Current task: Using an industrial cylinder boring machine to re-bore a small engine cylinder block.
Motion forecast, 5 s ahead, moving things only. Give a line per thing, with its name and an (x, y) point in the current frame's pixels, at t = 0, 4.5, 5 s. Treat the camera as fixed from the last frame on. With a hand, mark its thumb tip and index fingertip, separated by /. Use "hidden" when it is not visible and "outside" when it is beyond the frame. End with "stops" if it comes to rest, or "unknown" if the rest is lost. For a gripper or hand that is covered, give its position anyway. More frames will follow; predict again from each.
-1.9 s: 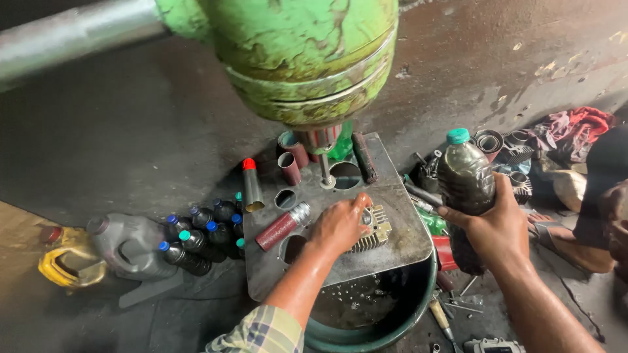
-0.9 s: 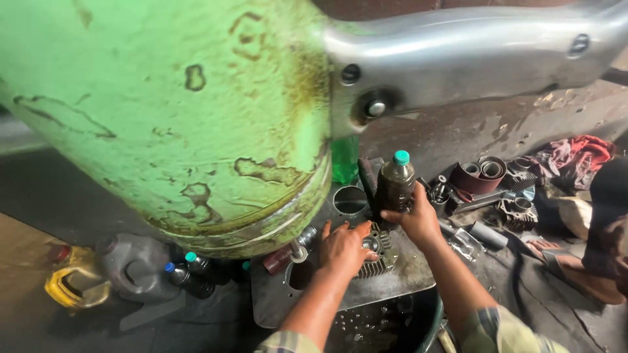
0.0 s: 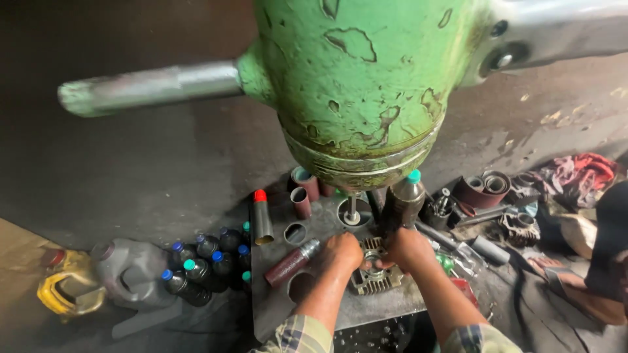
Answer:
small metal piston: (372, 263) (373, 228) (351, 265)
left hand: (368, 265)/(351, 249) (358, 244)/(349, 239) (348, 268)/(344, 251)

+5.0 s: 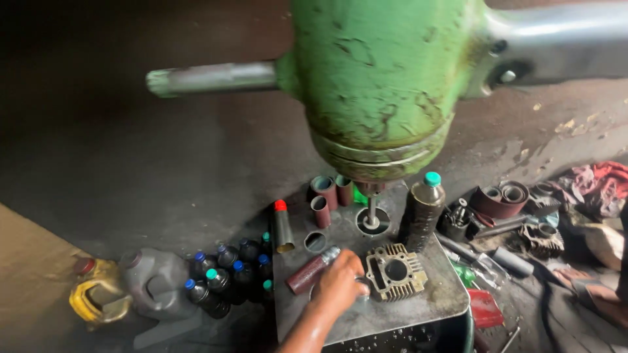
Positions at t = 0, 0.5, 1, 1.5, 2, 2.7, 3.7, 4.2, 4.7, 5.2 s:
red abrasive honing mandrel with metal end: (311, 270) (322, 261) (366, 300) (398, 308) (410, 329) outside (413, 346) (400, 335) (385, 316) (398, 310)
left hand: (361, 290)/(356, 272) (333, 277)/(317, 261) (377, 307)/(361, 305) (405, 311)/(399, 286) (418, 346)/(426, 313) outside/(431, 326) outside/(432, 331) (417, 351)/(411, 310) (410, 332)/(397, 298) (411, 339)/(419, 303)

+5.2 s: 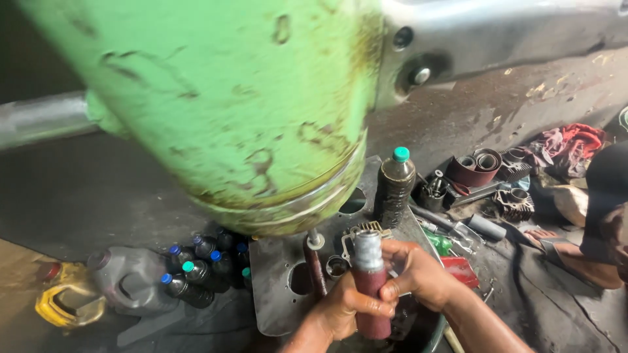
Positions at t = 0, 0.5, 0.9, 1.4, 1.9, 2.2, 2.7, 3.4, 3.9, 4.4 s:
red abrasive honing mandrel with metal end: (371, 284) (359, 234) (366, 231) (362, 239) (371, 237) (373, 230) hidden hidden (290, 268) (290, 268)
green two-handled boring machine: (235, 93) (235, 93) (235, 93) (235, 93) (235, 93) (235, 93) (321, 88) (328, 46) outside (251, 18)
left hand: (385, 312)/(394, 274) (379, 249)/(363, 221) (377, 252)/(361, 210) (382, 256)/(367, 219) (387, 255)/(377, 232) (383, 251)/(362, 202) (360, 222)/(354, 224) (362, 203)/(358, 206) (361, 168)/(333, 118) (379, 191)/(360, 167)
right hand: (381, 297)/(361, 250) (393, 227)/(398, 196) (401, 232)/(405, 207) (373, 238)/(361, 228) (364, 232)/(379, 220) (372, 232)/(383, 224) (389, 237)/(383, 221) (401, 240)/(403, 234) (437, 65)/outside (396, 179)/(491, 107)

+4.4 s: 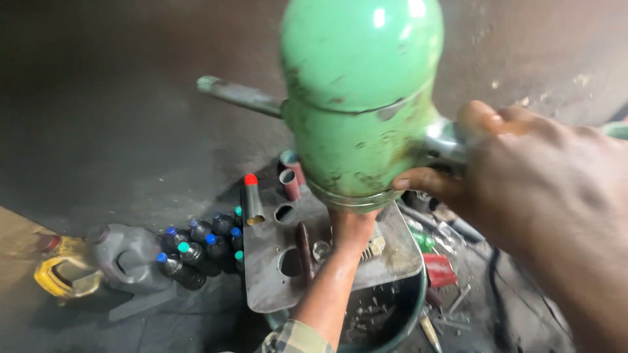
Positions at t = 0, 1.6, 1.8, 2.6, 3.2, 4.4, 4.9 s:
red abrasive honing mandrel with metal end: (338, 246) (338, 246) (338, 246) (339, 254) (355, 256) (347, 253) (343, 247)
green two-handled boring machine: (360, 103) (381, 89) (388, 84) (381, 101) (389, 108) (383, 125) (380, 101)
left hand: (389, 196)/(374, 175) (275, 129)/(276, 115) (279, 128)/(273, 111) (282, 140)/(273, 119) (288, 155)/(279, 139) (286, 159)/(281, 150) (275, 128)/(278, 115)

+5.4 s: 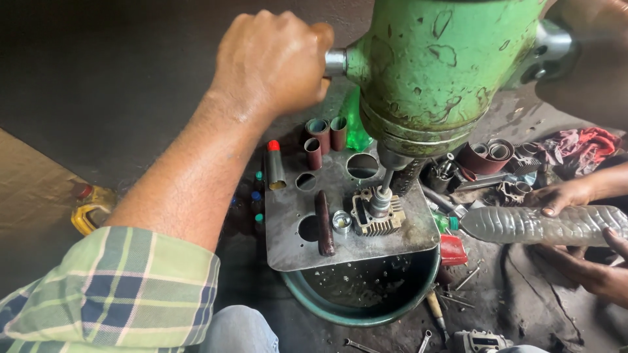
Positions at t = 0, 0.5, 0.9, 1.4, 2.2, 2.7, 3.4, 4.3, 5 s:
red abrasive honing mandrel with metal end: (379, 204) (384, 210) (381, 215) (382, 219) (378, 219) (378, 202) (378, 198) (373, 209) (371, 213)
green two-handled boring machine: (440, 49) (440, 60) (440, 73) (432, 83) (423, 101) (424, 63) (429, 61) (424, 82) (424, 85)
left hand: (313, 73)/(313, 50) (316, 79)/(310, 53) (316, 94)/(312, 74) (313, 107)/(312, 90) (328, 139)/(315, 129) (312, 96)/(315, 86) (313, 88)/(311, 68) (316, 116)/(311, 97) (320, 132)/(313, 123)

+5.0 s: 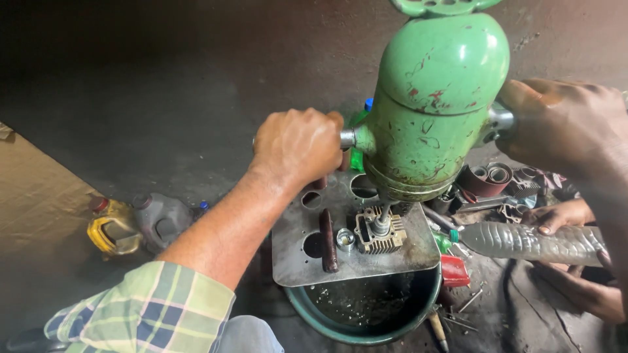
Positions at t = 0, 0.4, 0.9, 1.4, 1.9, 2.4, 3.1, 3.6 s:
red abrasive honing mandrel with metal end: (380, 227) (382, 215) (388, 218) (389, 220) (383, 215) (381, 207) (385, 204) (388, 213)
green two-handled boring machine: (432, 108) (445, 85) (437, 93) (434, 107) (427, 120) (440, 94) (439, 85) (440, 106)
left hand: (333, 149)/(326, 140) (326, 121)/(327, 108) (329, 118)/(322, 104) (332, 145)/(327, 122) (331, 144)/(328, 140) (327, 128)/(328, 119) (328, 99)/(327, 82) (336, 129)/(332, 113)
right hand: (502, 128)/(508, 105) (512, 120)/(516, 81) (506, 115)/(523, 90) (505, 126)/(518, 106) (492, 136)/(497, 111) (505, 118)/(501, 73) (523, 116)/(501, 82) (500, 138)/(508, 103)

